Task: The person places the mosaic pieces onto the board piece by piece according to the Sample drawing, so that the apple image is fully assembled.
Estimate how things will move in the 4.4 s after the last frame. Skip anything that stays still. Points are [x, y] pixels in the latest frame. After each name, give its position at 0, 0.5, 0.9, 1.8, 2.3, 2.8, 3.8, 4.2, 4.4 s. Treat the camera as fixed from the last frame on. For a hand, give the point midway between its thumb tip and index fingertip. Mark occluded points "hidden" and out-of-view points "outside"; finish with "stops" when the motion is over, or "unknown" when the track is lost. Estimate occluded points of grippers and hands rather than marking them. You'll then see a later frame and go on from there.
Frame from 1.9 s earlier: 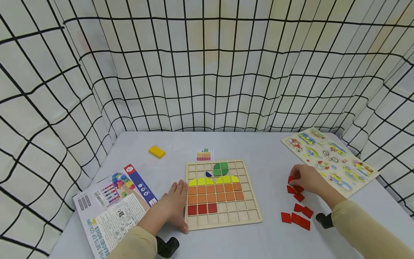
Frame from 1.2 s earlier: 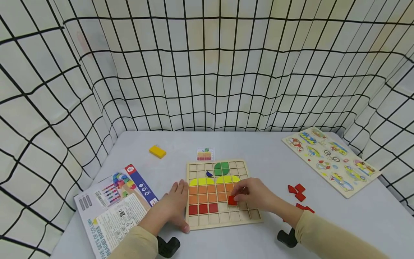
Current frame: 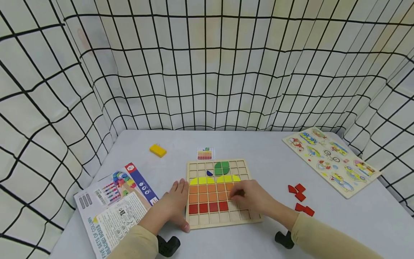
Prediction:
red square tile: [300, 188] [300, 188] [300, 187] [253, 191] [234, 205] stops
right hand: [224, 197] [285, 184] [290, 188] [246, 190] [227, 202] [225, 203] [290, 194] [291, 197] [286, 194]

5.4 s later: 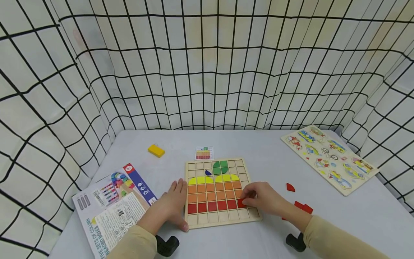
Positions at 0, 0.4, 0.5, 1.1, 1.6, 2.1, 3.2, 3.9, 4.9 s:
red quarter-circle tile: [290, 188] [290, 188] [290, 188] [290, 188] [289, 185] [284, 183] [196, 215] [193, 219] [193, 219]
right hand: [234, 200] [233, 201] [233, 201] [272, 183] [276, 189] [270, 182] [188, 212] [184, 217] [248, 195]

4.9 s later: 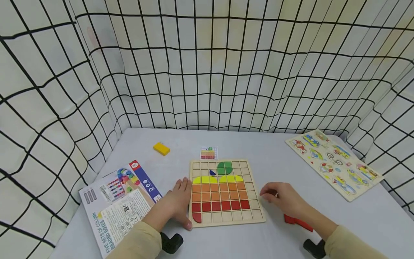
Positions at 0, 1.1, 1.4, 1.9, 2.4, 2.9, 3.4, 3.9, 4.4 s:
red square tile: [289, 219] [285, 215] [258, 208] [215, 214] [207, 218] stops
right hand: [252, 196] [272, 214] [248, 206] [209, 210] [200, 213] [201, 213] [252, 197] [288, 213] [289, 221]

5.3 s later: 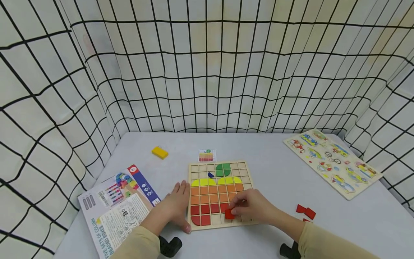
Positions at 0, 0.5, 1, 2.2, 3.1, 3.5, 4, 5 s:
red square tile: [230, 214] [217, 218] stops
red square tile: [307, 221] [307, 221] [307, 221] [307, 224] [283, 215] [244, 210] [227, 218] [227, 218]
right hand: [223, 210] [209, 215] [208, 216] [295, 220] [273, 214] [236, 208] [218, 214] [276, 203]

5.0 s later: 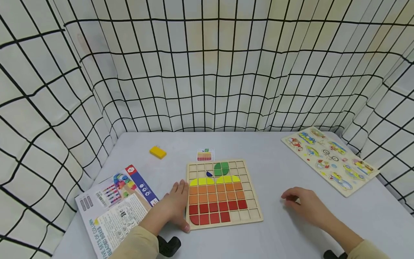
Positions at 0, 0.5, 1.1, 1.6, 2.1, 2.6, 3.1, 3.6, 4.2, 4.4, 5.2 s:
red square tile: [308, 209] [309, 209] [304, 202] [258, 200] [237, 215] stops
red quarter-circle tile: [299, 207] [299, 207] [299, 207] [299, 207] [299, 207] [299, 207] [299, 207] [299, 207] [298, 205] [299, 205] [254, 209]
right hand: [274, 202] [299, 209] [295, 203] [250, 199] [230, 211] [227, 213] [233, 208] [283, 196] [285, 207] [284, 207] [246, 205]

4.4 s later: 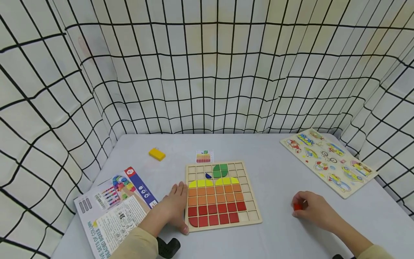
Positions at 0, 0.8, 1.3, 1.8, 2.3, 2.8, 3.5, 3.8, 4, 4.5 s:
red quarter-circle tile: [298, 206] [253, 210] [243, 216] stops
right hand: [283, 209] [245, 207] [236, 213] [236, 213] [238, 216] [236, 216] [240, 212] [254, 197] [269, 182] [297, 127]

